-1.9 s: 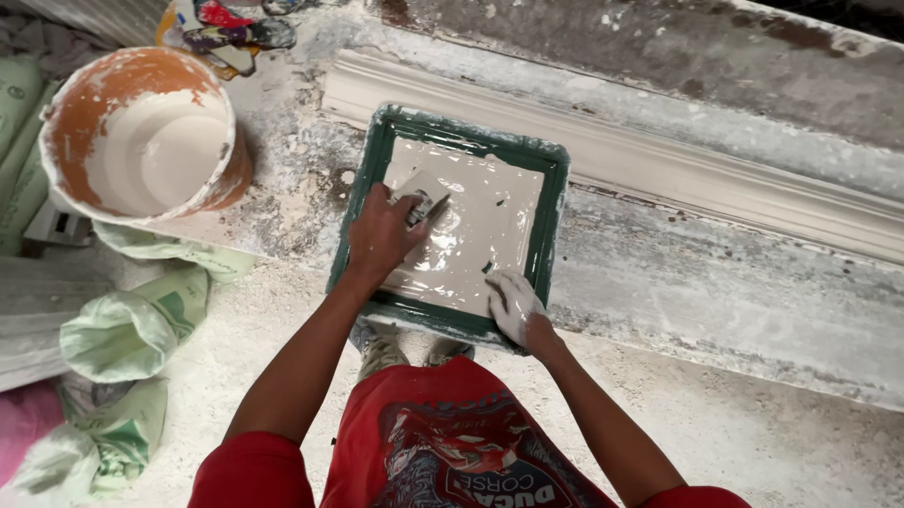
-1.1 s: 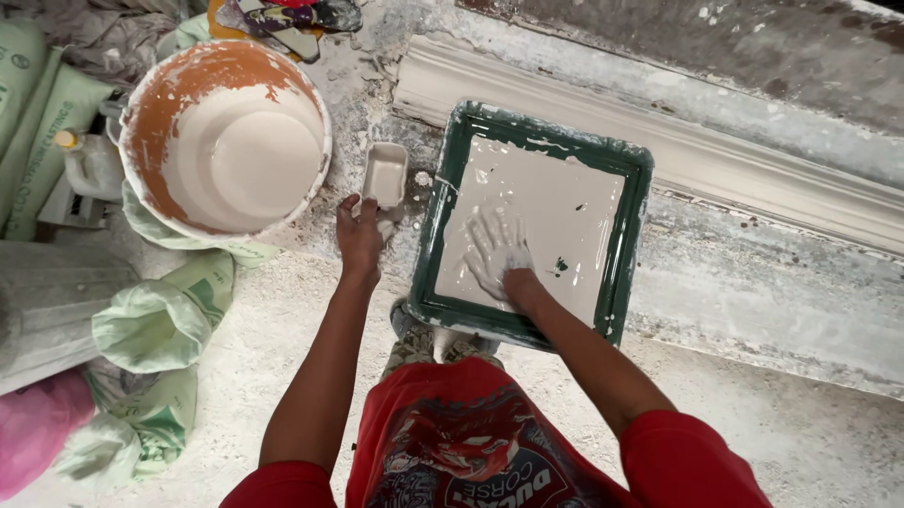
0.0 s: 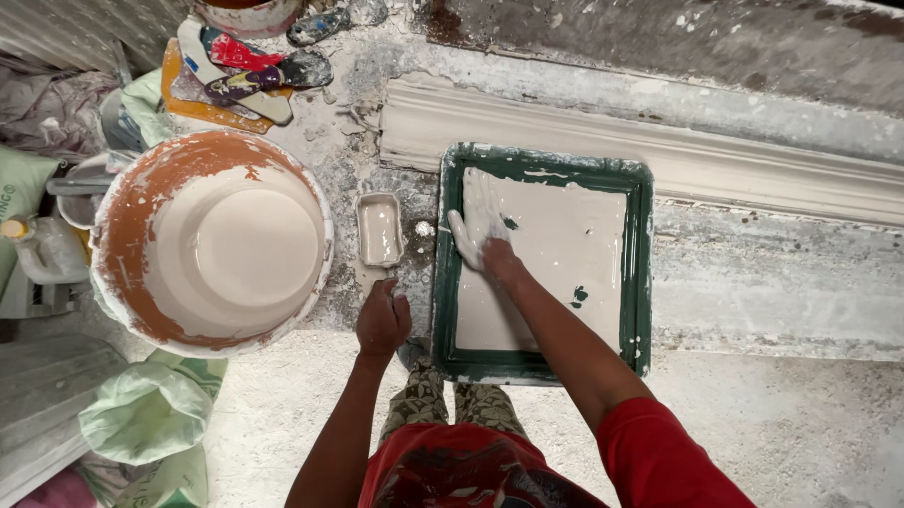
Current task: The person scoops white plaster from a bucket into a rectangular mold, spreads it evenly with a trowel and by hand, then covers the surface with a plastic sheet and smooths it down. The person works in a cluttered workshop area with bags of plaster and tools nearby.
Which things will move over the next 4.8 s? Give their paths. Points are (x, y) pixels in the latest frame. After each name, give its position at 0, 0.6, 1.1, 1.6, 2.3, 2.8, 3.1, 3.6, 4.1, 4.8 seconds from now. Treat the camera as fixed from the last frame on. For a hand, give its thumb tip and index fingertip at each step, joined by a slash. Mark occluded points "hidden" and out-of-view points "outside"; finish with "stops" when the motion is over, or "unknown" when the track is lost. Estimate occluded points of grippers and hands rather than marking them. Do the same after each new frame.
left hand: (398, 293)/(393, 279) (400, 287)/(391, 268) (391, 286)/(380, 266) (390, 286)/(380, 264) (388, 290)/(378, 271) (391, 290)/(379, 271) (390, 287)/(378, 266) (391, 280)/(377, 259) (394, 290)/(384, 268) (396, 288)/(389, 267)
right hand: (453, 215)/(471, 174) (439, 304)/(460, 259) (471, 379)/(449, 348) (600, 379)/(589, 347) (577, 256)/(609, 222) (583, 218)/(618, 187) (575, 282)/(610, 248) (550, 309)/(577, 274) (569, 196)/(606, 174) (468, 208)/(468, 174)

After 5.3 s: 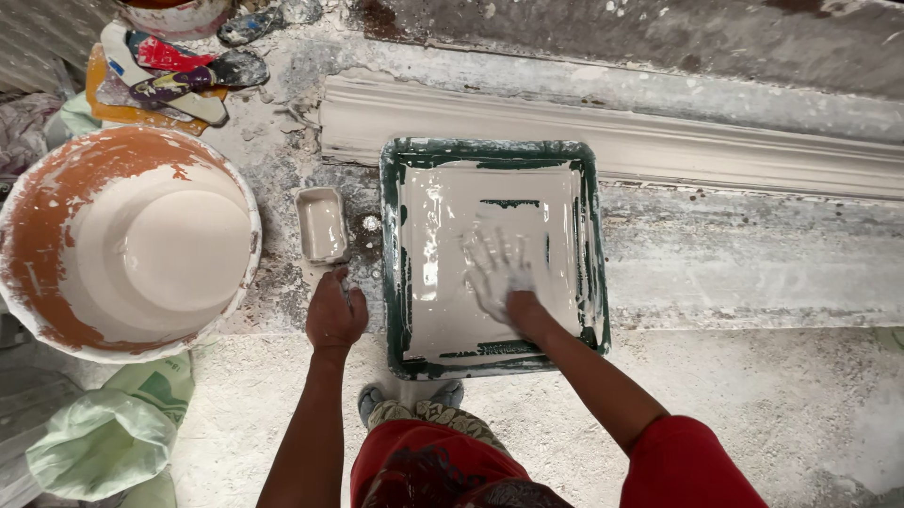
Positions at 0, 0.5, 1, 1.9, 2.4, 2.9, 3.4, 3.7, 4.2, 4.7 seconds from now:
small rectangular plastic scoop: (323, 224) (323, 224) (323, 224) (323, 224) (323, 224) (323, 224) (323, 224) (323, 219) (359, 214) (156, 191)
left hand: (352, 288)/(343, 268) (353, 283)/(342, 262) (358, 276)/(354, 258) (383, 309)/(380, 295) (392, 288)/(389, 289) (389, 291)/(385, 282) (386, 283)/(383, 283) (325, 235)/(311, 235) (337, 230)/(332, 217) (143, 204)/(126, 191)
right hand: (468, 278)/(462, 241) (440, 241)/(444, 211) (525, 150)/(520, 179) (519, 202)/(515, 230) (598, 259)/(608, 262) (597, 263)/(598, 275) (599, 259)/(605, 272) (580, 244)/(580, 245) (524, 244)/(517, 242) (478, 241)/(466, 245)

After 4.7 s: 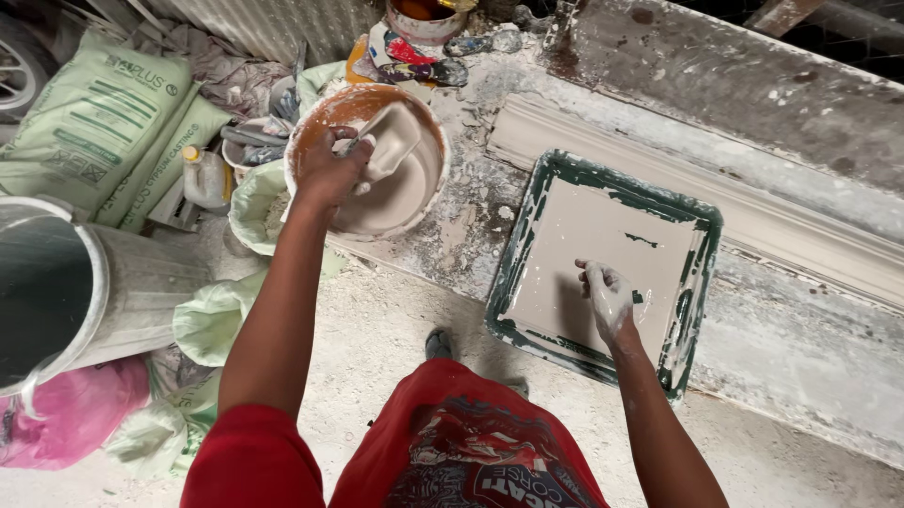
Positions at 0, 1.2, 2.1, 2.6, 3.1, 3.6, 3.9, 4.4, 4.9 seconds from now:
small rectangular plastic scoop: (388, 140) (395, 158) (557, 186) (557, 179) (551, 174) (564, 169) (587, 177) (644, 196) (693, 215)
left hand: (371, 148)/(359, 137) (373, 178)/(373, 157) (528, 190)/(534, 170) (538, 175)/(542, 160) (529, 171)/(533, 157) (542, 166)/(546, 149) (567, 174)/(573, 156) (622, 191)/(632, 172) (673, 209)/(684, 192)
right hand: (590, 262)/(576, 263) (601, 276)/(587, 276) (660, 325)/(642, 323) (663, 322)/(646, 321) (647, 304)/(631, 305) (655, 310)/(639, 310) (657, 320)/(640, 320) (666, 349)/(649, 347) (663, 368)/(647, 364)

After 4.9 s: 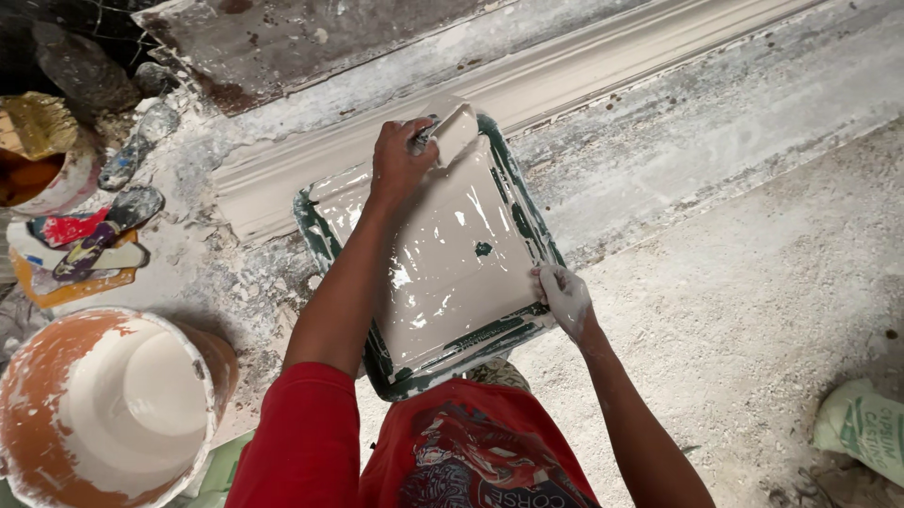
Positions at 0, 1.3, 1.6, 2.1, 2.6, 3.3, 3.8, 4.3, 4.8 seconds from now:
small rectangular plastic scoop: (452, 134) (521, 261) (523, 280) (422, 320) (368, 338) (147, 355) (182, 340) (192, 362) (419, 333)
left hand: (433, 142)/(429, 118) (521, 289)/(517, 264) (530, 320)/(524, 289) (447, 355)/(432, 335) (405, 360)/(382, 343) (156, 368)/(123, 354) (164, 372)/(152, 351) (152, 411)/(151, 368) (402, 347)/(395, 321)
right hand: (544, 270)/(533, 274) (562, 204)/(527, 185) (530, 210)/(504, 183) (542, 297)/(520, 262) (509, 307)/(486, 271) (424, 257)/(402, 259) (439, 265)/(416, 266) (480, 271)/(456, 274) (516, 289)/(494, 287)

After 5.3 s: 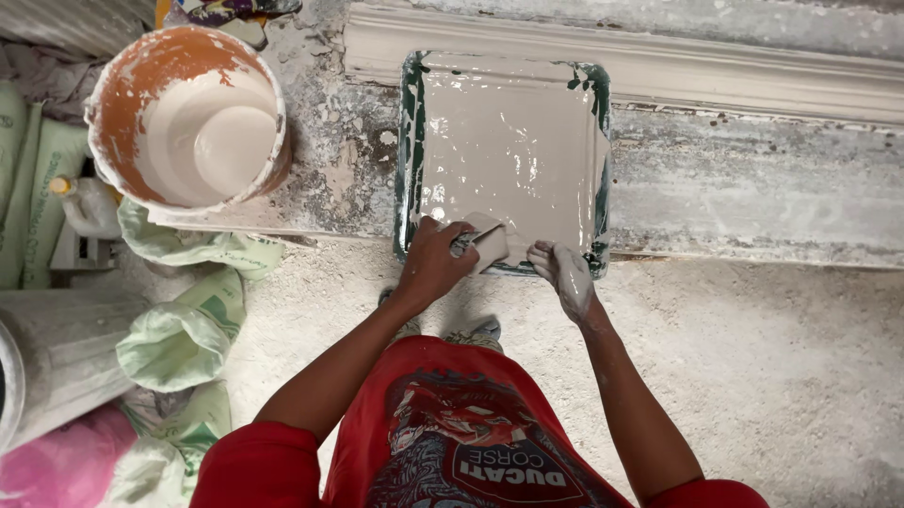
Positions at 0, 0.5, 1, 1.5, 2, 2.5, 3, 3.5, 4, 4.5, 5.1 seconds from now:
small rectangular plastic scoop: (482, 241) (408, 243) (380, 197) (391, 111) (412, 48) (445, 44) (551, 78) (457, 108) (426, 158) (412, 144) (327, 150)
left hand: (471, 252)/(467, 226) (405, 264)/(388, 236) (381, 218)/(368, 193) (402, 144)/(394, 113) (420, 102)/(419, 65) (441, 98)/(447, 65) (549, 121)/(557, 88) (454, 148)/(454, 115) (414, 174)/(409, 153) (414, 173)/(409, 148) (330, 189)/(328, 192)
right hand: (561, 242)/(537, 242) (539, 232)/(516, 238) (554, 236)/(531, 241) (559, 228)/(535, 231) (566, 232)/(543, 233) (579, 234)/(556, 232) (611, 238)/(595, 241) (563, 225)/(557, 218) (501, 203)/(505, 179) (499, 198)/(496, 187) (464, 143)/(466, 108)

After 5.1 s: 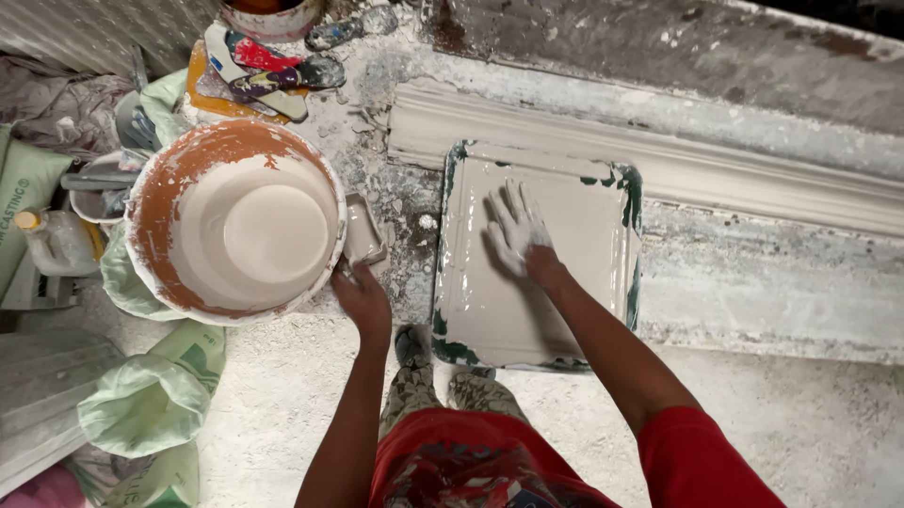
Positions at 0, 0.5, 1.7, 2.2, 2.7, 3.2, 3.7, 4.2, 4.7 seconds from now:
left hand: (355, 264)/(349, 262) (338, 286)/(318, 285) (332, 285)/(314, 284) (331, 283)/(314, 284) (334, 277)/(319, 279) (343, 275)/(325, 278) (346, 273)/(329, 277) (344, 270)/(330, 273) (341, 266)/(323, 270)
right hand: (494, 226)/(498, 191) (449, 167)/(483, 135) (580, 231)/(606, 199) (595, 209)/(627, 182) (594, 345)/(617, 308) (568, 242)/(593, 215) (595, 286)/(621, 253) (604, 369)/(620, 333) (591, 371)/(589, 333)

